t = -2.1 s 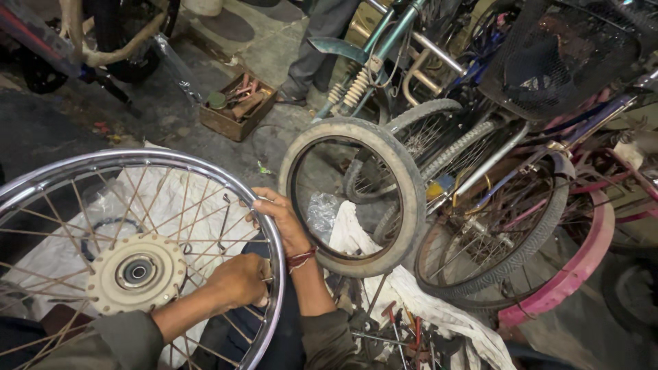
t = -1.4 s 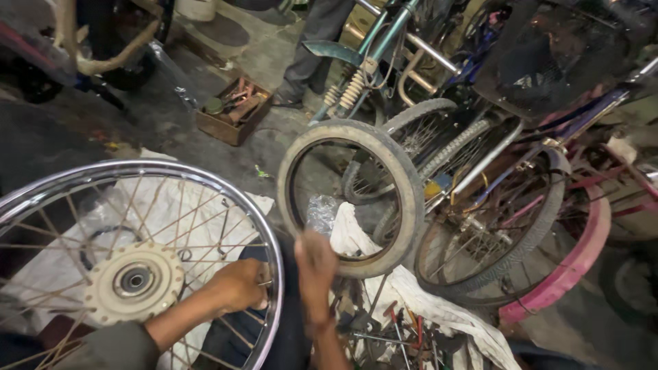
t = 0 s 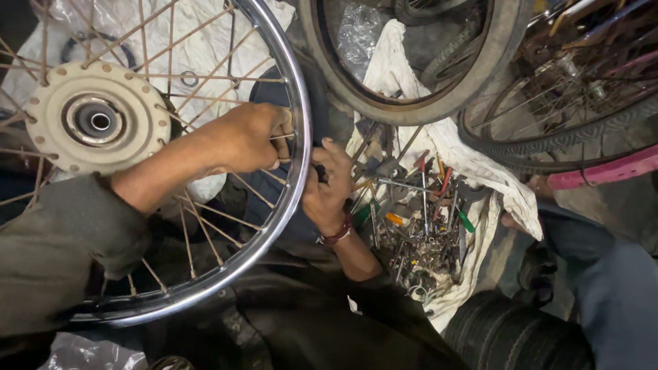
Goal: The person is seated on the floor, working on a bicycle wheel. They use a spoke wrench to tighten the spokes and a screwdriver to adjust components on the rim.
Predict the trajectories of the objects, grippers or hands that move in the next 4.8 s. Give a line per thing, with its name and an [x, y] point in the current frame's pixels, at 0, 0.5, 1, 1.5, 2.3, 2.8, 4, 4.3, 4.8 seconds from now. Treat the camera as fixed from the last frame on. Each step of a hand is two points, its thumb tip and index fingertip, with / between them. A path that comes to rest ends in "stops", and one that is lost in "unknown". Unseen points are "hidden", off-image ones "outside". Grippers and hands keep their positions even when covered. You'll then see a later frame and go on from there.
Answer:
chrome spoked wheel with cream hub: [97, 120] [96, 120] [99, 121] [96, 121] [97, 123] [93, 123] [99, 132] [108, 131] [110, 130]
short dark-handled screwdriver: [321, 173] [317, 172] [317, 172] [318, 171] [317, 175] [318, 175] [308, 188] [308, 191] [313, 193]
left hand: [267, 155]/[285, 140] [265, 158]/[284, 142] [270, 159]/[283, 147] [271, 162]/[284, 144] [270, 163]/[284, 146] [280, 160]/[284, 143] [272, 172]/[278, 158] [273, 177]/[281, 158] [277, 167]/[276, 150]
right hand: [309, 164]/[328, 140] [305, 166]/[336, 142] [305, 168]/[340, 143] [307, 166]/[339, 141] [310, 163]/[333, 143] [306, 168]/[341, 145] [301, 179]/[298, 175] [305, 182]/[301, 179] [302, 185]/[299, 183]

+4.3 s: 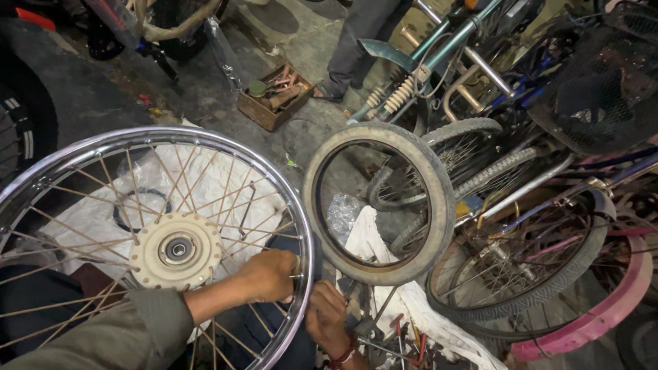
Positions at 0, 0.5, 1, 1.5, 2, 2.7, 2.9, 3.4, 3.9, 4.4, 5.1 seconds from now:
left hand: [286, 294]/[293, 280] [289, 287]/[289, 274] [292, 288]/[291, 275] [294, 290]/[294, 279] [293, 284]/[293, 276] [294, 284]/[293, 273] [294, 284]/[293, 274] [294, 289]/[293, 273] [293, 289]/[291, 273] [300, 290]/[296, 264] [294, 289]/[293, 272]

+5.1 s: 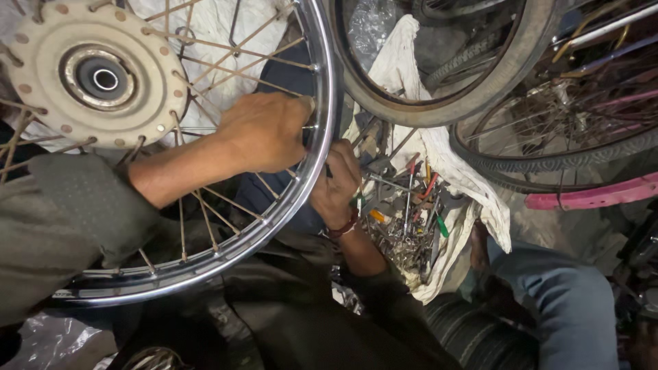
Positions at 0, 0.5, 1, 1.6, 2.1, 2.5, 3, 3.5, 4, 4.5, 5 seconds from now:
chrome spoked wheel with cream hub: [102, 78] [99, 75] [101, 77] [108, 76] [116, 78] [120, 80] [127, 79] [127, 82] [118, 80] [116, 82] [120, 57]
short dark-handled screwdriver: [329, 170] hidden hidden [341, 106] [340, 106] [349, 77] [358, 75] [358, 74] hidden hidden hidden
left hand: [294, 146]/[293, 122] [290, 134]/[298, 117] [291, 138]/[295, 121] [300, 147]/[312, 117] [294, 141]/[311, 99] [300, 126]/[313, 98] [303, 124]/[318, 94] [307, 122]/[316, 95] [301, 127]/[317, 97] [303, 172]/[320, 134] [274, 182]/[298, 171]
right hand: [309, 153]/[313, 147] [330, 148]/[329, 137] [327, 149]/[324, 139] [358, 84]/[354, 73] [352, 96]/[350, 88] [351, 94]/[352, 85] [356, 95]/[354, 85] [355, 96]/[354, 86] [353, 98]/[353, 89] outside [320, 14]/outside

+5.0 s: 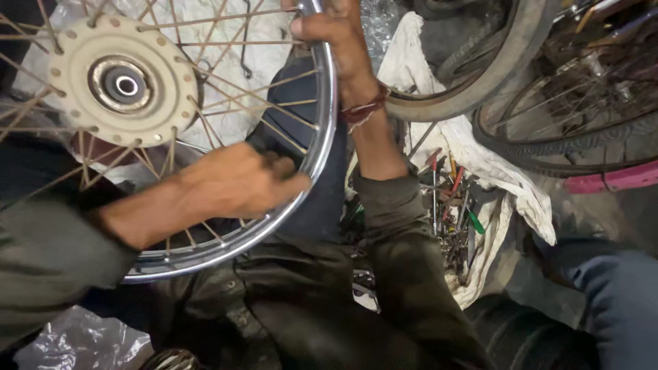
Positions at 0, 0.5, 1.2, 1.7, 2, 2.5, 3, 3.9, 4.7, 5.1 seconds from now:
chrome spoked wheel with cream hub: [123, 84] [116, 79] [114, 83] [115, 84] [114, 82] [114, 84] [115, 82] [115, 88] [110, 86] [107, 84]
left hand: [273, 187]/[295, 175] [283, 145]/[309, 137] [275, 146]/[309, 125] [278, 149]/[311, 127] [273, 149]/[310, 123] [267, 146]/[303, 113] [267, 140]/[304, 112] [281, 142]/[312, 110] [297, 139]/[302, 110] [302, 140]/[303, 107]
right hand: [301, 25]/[297, 2] [291, 19]/[283, 17] [288, 22]/[289, 29] [289, 22]/[288, 19] [292, 26]/[284, 11] [287, 23]/[278, 6] [290, 23]/[287, 19] [289, 26]/outside [285, 27]/outside [285, 27]/outside

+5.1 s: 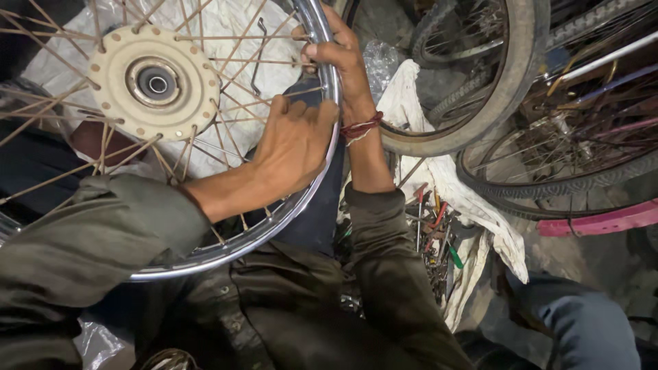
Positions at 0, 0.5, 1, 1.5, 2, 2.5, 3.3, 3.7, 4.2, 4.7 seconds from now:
left hand: [320, 150]/[326, 120] [322, 148]/[326, 117] [320, 148]/[329, 112] [310, 134]/[323, 98] [289, 140]/[320, 105] [317, 138]/[334, 125] [293, 98]/[316, 62] [315, 123]/[337, 86] [296, 140]/[318, 86] [306, 139]/[298, 114]
right hand: [315, 52]/[306, 0] [314, 52]/[307, 3] [316, 51]/[306, 15] [317, 49]/[306, 28] [316, 51]/[307, 30] [318, 48]/[308, 26] [319, 49]/[310, 18] [316, 49]/[305, 14] [345, 64]/[343, 50] [329, 121]/[330, 108]

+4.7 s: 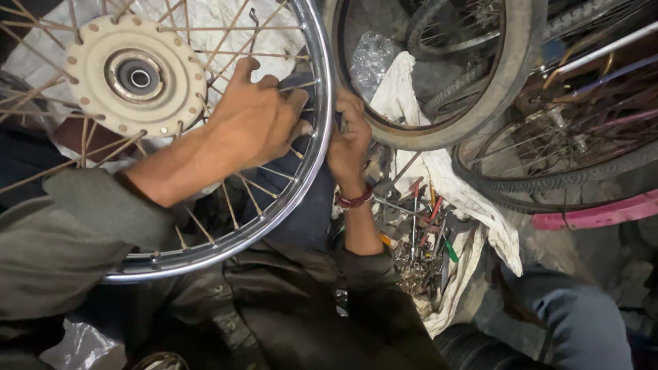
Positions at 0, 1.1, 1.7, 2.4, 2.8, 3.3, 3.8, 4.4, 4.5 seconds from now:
chrome spoked wheel with cream hub: [137, 77] [140, 76] [141, 75] [145, 75] [152, 75] [150, 78] stops
left hand: [299, 133]/[291, 107] [291, 139]/[279, 120] [294, 146]/[278, 121] [297, 161]/[281, 122] [298, 162]/[284, 117] [296, 162]/[280, 124] stops
right hand: [323, 115]/[324, 101] [320, 116]/[320, 107] [318, 120]/[320, 106] [312, 116]/[320, 104] [308, 120]/[313, 110] [309, 119]/[313, 110] [309, 120]/[313, 108] [305, 126]/[317, 105] [304, 122]/[316, 108]

